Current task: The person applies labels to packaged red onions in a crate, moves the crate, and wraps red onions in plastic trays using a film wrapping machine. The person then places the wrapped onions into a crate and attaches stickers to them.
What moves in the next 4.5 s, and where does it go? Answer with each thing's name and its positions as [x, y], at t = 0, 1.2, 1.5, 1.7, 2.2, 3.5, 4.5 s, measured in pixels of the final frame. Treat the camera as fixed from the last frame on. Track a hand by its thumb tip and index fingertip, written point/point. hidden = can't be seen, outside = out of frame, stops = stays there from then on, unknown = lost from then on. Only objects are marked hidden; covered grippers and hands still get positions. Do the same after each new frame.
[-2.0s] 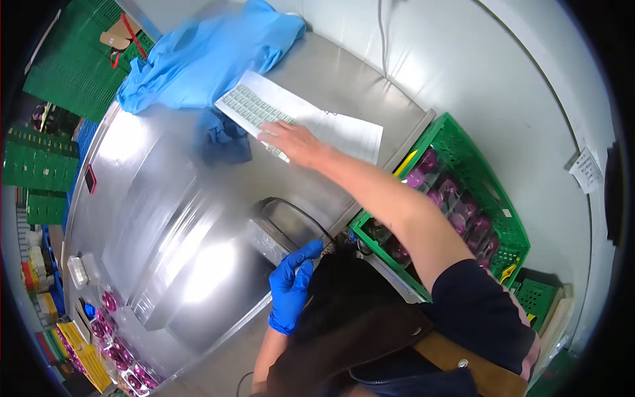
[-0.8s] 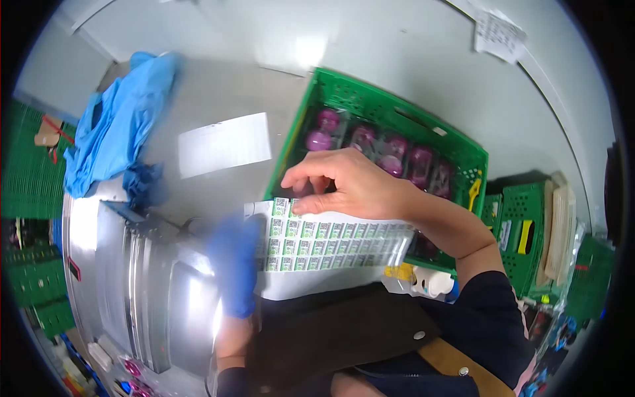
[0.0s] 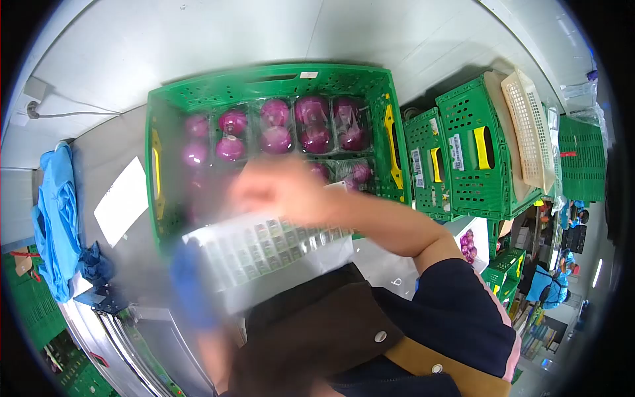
sheet of green and white labels: [270, 253] [273, 252] [249, 237] [238, 234] [238, 249] [261, 263] [281, 280]
strip of small labels: hidden hidden hidden hidden [271, 202] [290, 222] [345, 156]
left hand: [195, 249]/[200, 242] [188, 263]/[191, 255] [172, 262]/[174, 253] [181, 260]/[162, 240] [172, 274]/[160, 260] [187, 274]/[186, 268] [207, 269]/[204, 264]
right hand: [254, 191]/[250, 186] [325, 106]/[321, 91] [298, 173]/[282, 146] [287, 198]/[275, 158] [279, 204]/[280, 200] [304, 219]/[307, 218] [339, 150]/[345, 151]

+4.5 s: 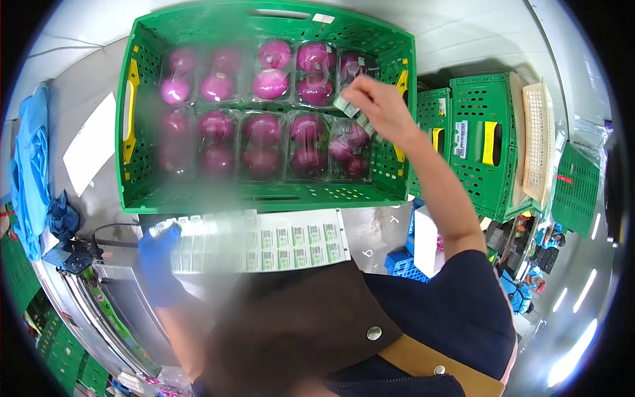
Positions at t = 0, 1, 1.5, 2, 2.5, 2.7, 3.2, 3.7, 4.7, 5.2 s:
sheet of green and white labels: [256, 244] [250, 260] [233, 263] [210, 249] [226, 234] [233, 233] [226, 238] [205, 235] [82, 135] [63, 153]
strip of small labels: [354, 112] [242, 106] hidden hidden hidden hidden hidden hidden hidden hidden
strip of small labels: hidden hidden hidden [176, 232] [177, 210] [217, 88] [227, 49] [171, 57] hidden hidden
left hand: [173, 226]/[171, 220] [163, 252]/[159, 247] [148, 262]/[145, 259] [134, 257]/[131, 254] [150, 227]/[148, 221] [154, 227]/[152, 222] [146, 236]/[144, 233] [130, 237]/[129, 236] [80, 191]/[85, 173] [126, 351]/[120, 333]
right hand: [349, 103]/[354, 106] [260, 126]/[256, 111] [200, 110]/[192, 97] [148, 146]/[148, 137] [195, 206]/[192, 201] [215, 86]/[215, 85] [227, 45]/[226, 34] [170, 52]/[162, 46] [220, 65]/[226, 38] [150, 139]/[150, 138]

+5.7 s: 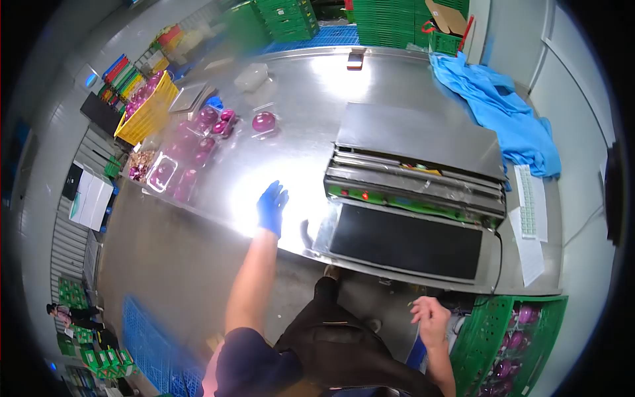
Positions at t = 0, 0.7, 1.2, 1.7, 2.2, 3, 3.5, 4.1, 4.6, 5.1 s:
clear tray with one red onion: [264, 122] [268, 135] [254, 180] [410, 128] [416, 132] [414, 140] [397, 222] [356, 301] [371, 327] [516, 307]
clear plastic wrapping film: hidden [403, 188] [403, 188] [403, 188] [416, 189] [413, 162] [406, 204] [410, 195] stops
left hand: [271, 185]/[276, 181] [266, 150]/[268, 154] [235, 195]/[239, 193] [386, 125]/[386, 130] [356, 158]/[380, 152] [386, 115]/[384, 130] [368, 197]/[364, 200] [335, 287]/[329, 283] [394, 276]/[392, 286] [500, 288]/[488, 298]
right hand: [423, 303]/[419, 304] [296, 186]/[298, 181] [264, 172]/[286, 160] [424, 126]/[436, 127] [471, 188]/[460, 179] [451, 122]/[448, 143] [443, 212]/[446, 219] [391, 286]/[387, 289] [417, 308]/[415, 295] [530, 323]/[530, 310]

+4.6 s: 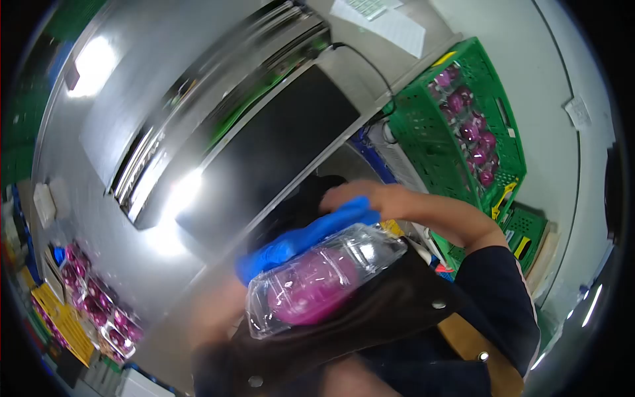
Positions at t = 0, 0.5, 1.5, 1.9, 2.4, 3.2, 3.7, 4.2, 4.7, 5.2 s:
clear tray with one red onion: [319, 282] [441, 104] hidden hidden hidden hidden hidden hidden hidden hidden
clear tray with two red onions: hidden hidden hidden [95, 312] [95, 308] [67, 155] [112, 78] [112, 78] [121, 104] [207, 175]
clear plastic wrapping film: [204, 122] [204, 122] [204, 122] [204, 122] [204, 122] [204, 122] [204, 122] [140, 116] [166, 118] [204, 132]
left hand: [275, 234]/[288, 225] [412, 139]/[400, 138] [124, 263]/[126, 248] [115, 320]/[115, 319] [105, 323]/[107, 324] [59, 187]/[59, 164] [106, 190]/[93, 157] [44, 255]/[47, 234] [80, 148]/[100, 151] [155, 206]/[168, 213]
right hand: [333, 229]/[317, 210] [478, 113]/[460, 93] [472, 63]/[465, 68] [438, 79]/[447, 82] [435, 71]/[432, 59] [68, 143]/[94, 101] [222, 39]/[194, 26] outside [134, 36]/[161, 50] [238, 115]/[252, 110]

